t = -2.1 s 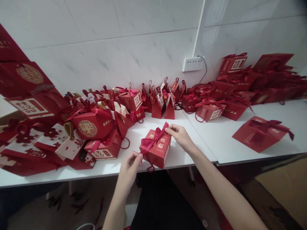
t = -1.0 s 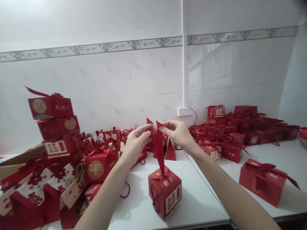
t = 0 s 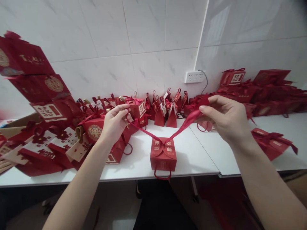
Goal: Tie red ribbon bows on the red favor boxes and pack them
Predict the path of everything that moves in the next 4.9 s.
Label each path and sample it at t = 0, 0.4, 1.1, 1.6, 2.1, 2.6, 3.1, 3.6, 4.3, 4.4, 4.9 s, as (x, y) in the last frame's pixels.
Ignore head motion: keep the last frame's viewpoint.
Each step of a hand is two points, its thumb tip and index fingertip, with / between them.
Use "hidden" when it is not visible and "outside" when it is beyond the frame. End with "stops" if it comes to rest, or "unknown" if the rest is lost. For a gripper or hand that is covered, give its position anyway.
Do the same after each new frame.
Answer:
red favor box with ribbon bow: (163, 155) (164, 155) (167, 147) (160, 158) (165, 162) (165, 163) (165, 163) (165, 163) (165, 164) stops
left hand: (129, 110)/(130, 105) (127, 113)/(127, 108) (145, 96)/(145, 92) (120, 116)/(119, 111) (136, 146)/(138, 141) (154, 158)/(148, 160) (153, 157)/(146, 163) (151, 157)/(144, 163) (156, 154)/(151, 159) (156, 156)/(151, 162) (154, 152)/(157, 155)
right hand: (199, 106)/(202, 106) (211, 112)/(216, 110) (179, 90)/(180, 83) (221, 126)/(223, 117) (201, 146)/(199, 141) (172, 153)/(180, 160) (174, 155)/(182, 161) (176, 156)/(186, 161) (163, 148)/(160, 150) (163, 150)/(158, 151) (164, 150)/(159, 153)

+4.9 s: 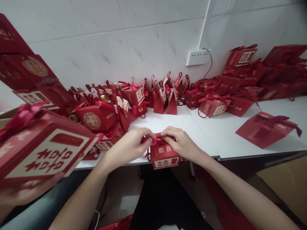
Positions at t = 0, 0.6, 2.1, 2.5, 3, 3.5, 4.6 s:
left hand: (153, 139)/(156, 141) (157, 134)/(154, 137) (162, 128)/(160, 131) (158, 138)/(158, 139) (159, 132)/(160, 136) (161, 133)/(157, 138) (154, 142)/(151, 145)
right hand: (163, 137)/(158, 140) (162, 137)/(159, 137) (160, 136)/(158, 137) (160, 135)/(160, 135) (162, 134)/(162, 135) (163, 134)/(162, 135) (174, 136)/(172, 140)

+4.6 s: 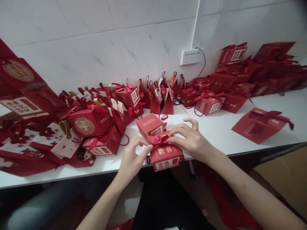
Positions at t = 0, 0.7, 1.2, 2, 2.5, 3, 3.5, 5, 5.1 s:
red favor box with ribbon bow: (166, 151) (165, 152) (163, 150) (163, 149) (162, 150) (163, 151) (162, 148) (157, 150) (157, 151)
left hand: (151, 145)/(148, 149) (150, 144)/(148, 154) (149, 144)/(147, 155) (147, 148)/(145, 157) (146, 148)/(144, 158) (146, 149)/(145, 157) (150, 156)/(143, 141) (154, 169)/(153, 175) (153, 179)/(151, 181)
right hand: (171, 138)/(169, 141) (179, 134)/(186, 149) (169, 140)/(172, 144) (177, 140)/(185, 145) (176, 142)/(185, 148) (179, 144)/(188, 152) (191, 132)/(184, 139) (163, 156)/(166, 137) (172, 151)/(174, 143)

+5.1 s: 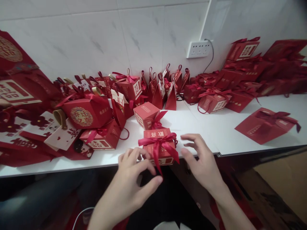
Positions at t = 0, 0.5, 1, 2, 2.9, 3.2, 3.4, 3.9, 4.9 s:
left hand: (156, 175)/(153, 178) (161, 141)/(158, 130) (160, 140)/(156, 131) (160, 140)/(156, 132) (147, 137)/(145, 144) (148, 137)/(144, 148) (147, 139)/(143, 150) (146, 141)/(143, 153) (163, 142)/(162, 145)
right hand: (177, 147)/(178, 139) (171, 150)/(178, 164) (176, 157)/(185, 173) (143, 183)/(143, 196) (168, 134)/(175, 140) (171, 137)/(178, 148) (172, 137)/(178, 148) (175, 133)/(172, 141) (184, 157)/(194, 169)

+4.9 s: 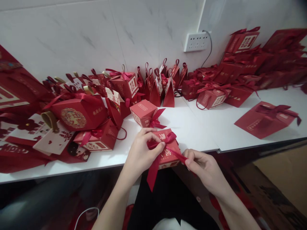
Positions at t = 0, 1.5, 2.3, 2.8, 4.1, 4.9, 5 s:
left hand: (162, 141)/(160, 145) (146, 140)/(147, 146) (150, 142)/(148, 149) (148, 139)/(148, 139) (163, 137)/(163, 140) (164, 137)/(162, 138) (162, 137)/(160, 136)
right hand: (184, 157)/(194, 169) (171, 133)/(180, 143) (173, 148)/(169, 136) (170, 156)/(165, 159) (182, 156)/(189, 169) (179, 181)/(182, 187) (187, 170)/(189, 176)

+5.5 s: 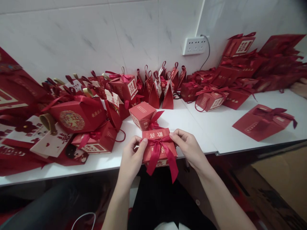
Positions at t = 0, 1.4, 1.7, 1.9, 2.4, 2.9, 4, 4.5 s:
red favor box with ribbon bow: (159, 147) (167, 149) (174, 153) (176, 154) (178, 155) (182, 154) (205, 167) (283, 159)
left hand: (146, 138)/(143, 148) (175, 171)/(180, 172) (177, 177)/(182, 180) (181, 182)/(188, 186) (183, 183)/(188, 187) (194, 183)/(201, 188) (170, 158)/(172, 168) (203, 170)/(204, 182)
right hand: (169, 133)/(174, 142) (173, 165)/(186, 130) (178, 169)/(195, 132) (181, 170)/(199, 134) (181, 173)/(199, 135) (185, 172)/(206, 134) (210, 190)/(245, 147) outside/(237, 142)

